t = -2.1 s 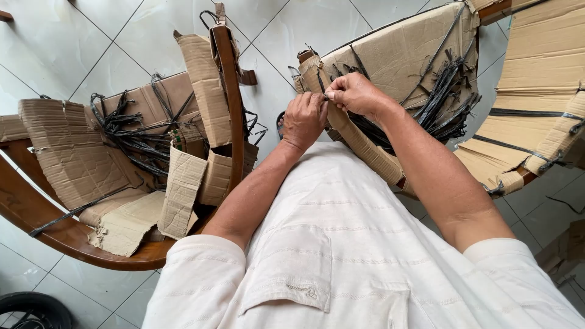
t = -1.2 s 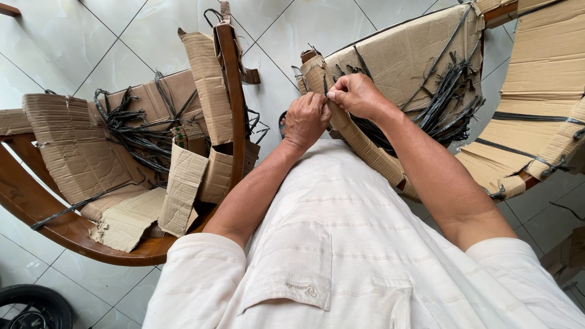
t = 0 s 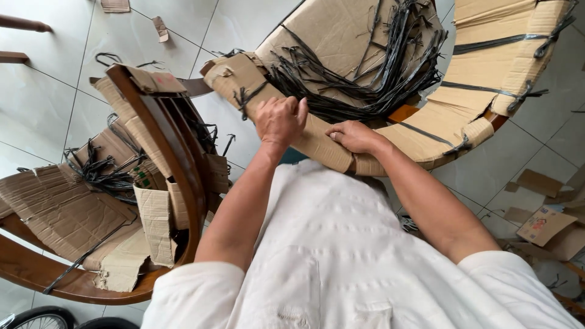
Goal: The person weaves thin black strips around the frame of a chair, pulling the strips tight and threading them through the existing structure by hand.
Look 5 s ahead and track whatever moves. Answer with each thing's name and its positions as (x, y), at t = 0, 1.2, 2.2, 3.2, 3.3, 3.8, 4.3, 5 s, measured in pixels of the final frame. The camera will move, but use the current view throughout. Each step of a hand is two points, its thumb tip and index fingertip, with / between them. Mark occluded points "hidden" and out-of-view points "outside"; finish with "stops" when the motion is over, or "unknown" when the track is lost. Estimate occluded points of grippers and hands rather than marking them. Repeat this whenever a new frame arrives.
thin black plastic strip: hidden (331, 77) (340, 115) (338, 130) (329, 130) (334, 139) (330, 138) (320, 143)
left hand: (304, 100)/(293, 115) (296, 99)/(290, 111) (337, 100)/(346, 106) (336, 126)/(341, 121) (319, 118)/(320, 116) (320, 137)/(317, 157) (317, 135)/(322, 131) (279, 149)/(283, 161)
right hand: (332, 135)/(326, 137) (337, 77)/(332, 75) (348, 128)/(348, 119) (335, 134)/(337, 149) (338, 132)/(336, 148) (342, 131)/(346, 140) (338, 139)/(340, 149) (352, 133)/(357, 137)

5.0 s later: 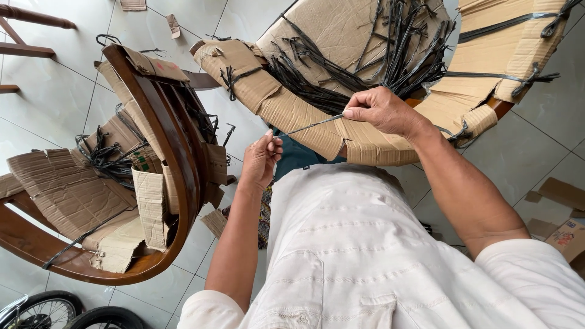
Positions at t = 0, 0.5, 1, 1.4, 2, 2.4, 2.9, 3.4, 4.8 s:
thin black plastic strip: (311, 125) (341, 71) (317, 103) (315, 105) (316, 110) (316, 111) (297, 146) (293, 148) (320, 117)
left hand: (272, 132)/(275, 145) (261, 143)/(272, 150) (285, 131)/(292, 135) (286, 127)/(294, 132) (281, 131)/(288, 136) (274, 142)/(280, 147) (292, 144)/(295, 150) (289, 150)/(288, 155) (285, 138)/(293, 143)
right hand: (342, 114)/(347, 118) (354, 72)/(357, 75) (319, 106)/(318, 109) (315, 111)/(313, 115) (317, 115)/(317, 119) (315, 115)/(316, 120) (314, 112)/(316, 117) (314, 109)/(315, 113) (326, 117)/(333, 124)

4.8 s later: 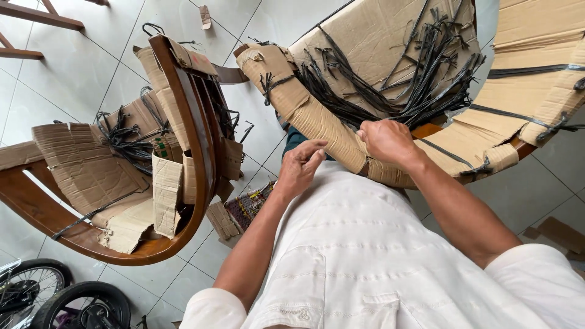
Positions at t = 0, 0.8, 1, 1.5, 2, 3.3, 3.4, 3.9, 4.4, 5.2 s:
thin black plastic strip: (356, 133) (341, 138) (340, 143) (324, 155) (335, 145) (324, 140) (324, 140) (322, 143) (323, 148) (328, 159)
left hand: (320, 150)/(326, 155) (329, 156)/(331, 158) (334, 155)/(341, 150) (321, 148)/(329, 145) (328, 147)/(330, 145) (330, 137)/(329, 151) (329, 136)/(328, 148) (323, 133)/(328, 145) (323, 136)/(327, 148) (341, 166)/(323, 159)
right hand: (361, 134)/(366, 141) (326, 161)/(333, 167) (345, 119)/(340, 129) (331, 138)/(336, 148) (343, 142)/(343, 148) (328, 150)/(338, 150) (327, 150)/(337, 151) (323, 154)/(334, 155) (322, 160)/(325, 159) (333, 157)/(334, 160)

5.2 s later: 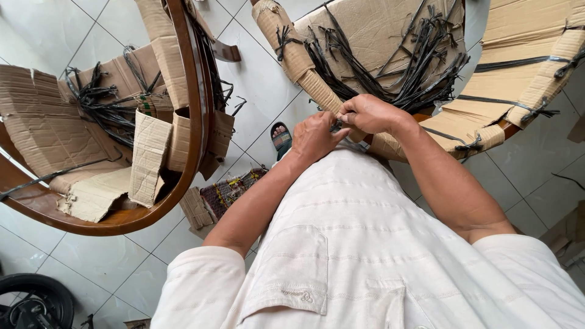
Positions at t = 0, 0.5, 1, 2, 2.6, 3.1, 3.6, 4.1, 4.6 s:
thin black plastic strip: (337, 123) (337, 126) (335, 122) (335, 124) (342, 122) (347, 117) (351, 114) (354, 114) (354, 109)
left hand: (350, 131)/(331, 124) (336, 129)/(338, 134) (331, 117)/(338, 114) (328, 128)/(329, 132) (332, 128)/(333, 137) (325, 132)/(327, 143) (333, 109)/(340, 117) (345, 112)/(346, 112) (348, 119)/(349, 118)
right hand: (344, 121)/(343, 126) (341, 120)/(341, 125) (340, 117)/(339, 122) (342, 119)/(342, 123) (360, 110)/(369, 113) (364, 101)/(370, 107) (361, 112)/(372, 122) (381, 103)/(382, 115) (366, 84)/(364, 87)

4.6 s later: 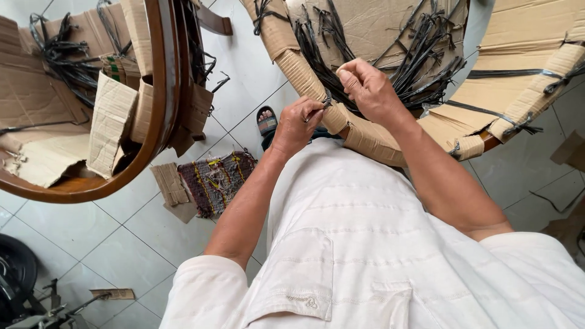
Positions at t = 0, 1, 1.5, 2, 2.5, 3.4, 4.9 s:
thin black plastic strip: (327, 101) (310, 97) (316, 94) (312, 95) (317, 107) (317, 106) (320, 100)
left hand: (321, 110)/(322, 110) (315, 101)/(312, 99) (317, 110)/(303, 86) (313, 110)/(304, 85) (312, 107)/(316, 100) (316, 112)/(316, 112) (280, 157)/(278, 158)
right hand: (341, 74)/(340, 78) (323, 105)/(321, 102) (323, 99)/(320, 93) (321, 104)/(316, 101) (322, 105)/(321, 110) (320, 105)/(319, 104) (348, 146)/(366, 136)

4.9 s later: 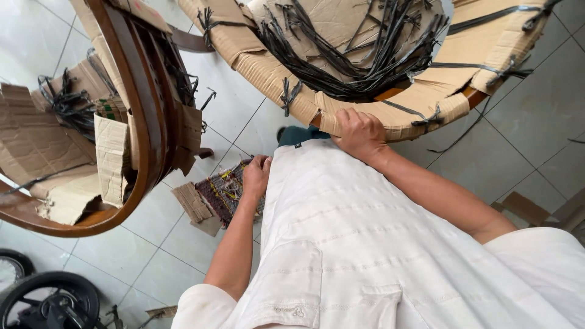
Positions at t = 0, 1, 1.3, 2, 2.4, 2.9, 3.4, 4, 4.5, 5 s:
thin black plastic strip: hidden hidden hidden hidden (337, 71) (351, 39) (400, 11) (422, 8) (370, 118) (356, 106)
left hand: (267, 158)/(267, 160) (277, 202)/(278, 203) (316, 120)/(285, 124) (309, 107)/(289, 119) (309, 104)/(294, 117) (310, 104)/(293, 116) (314, 103)/(292, 112) (416, 96)/(390, 65) (299, 127)/(319, 126) (281, 143)/(301, 136)
right hand: (328, 134)/(343, 120) (330, 129)/(339, 120) (332, 137)/(338, 116) (343, 82)/(337, 82) (336, 89)/(339, 85) (360, 45)/(358, 49) (413, 23)/(411, 25) (432, 17)/(418, 31) (397, 103)/(399, 109) (406, 66)/(408, 73)

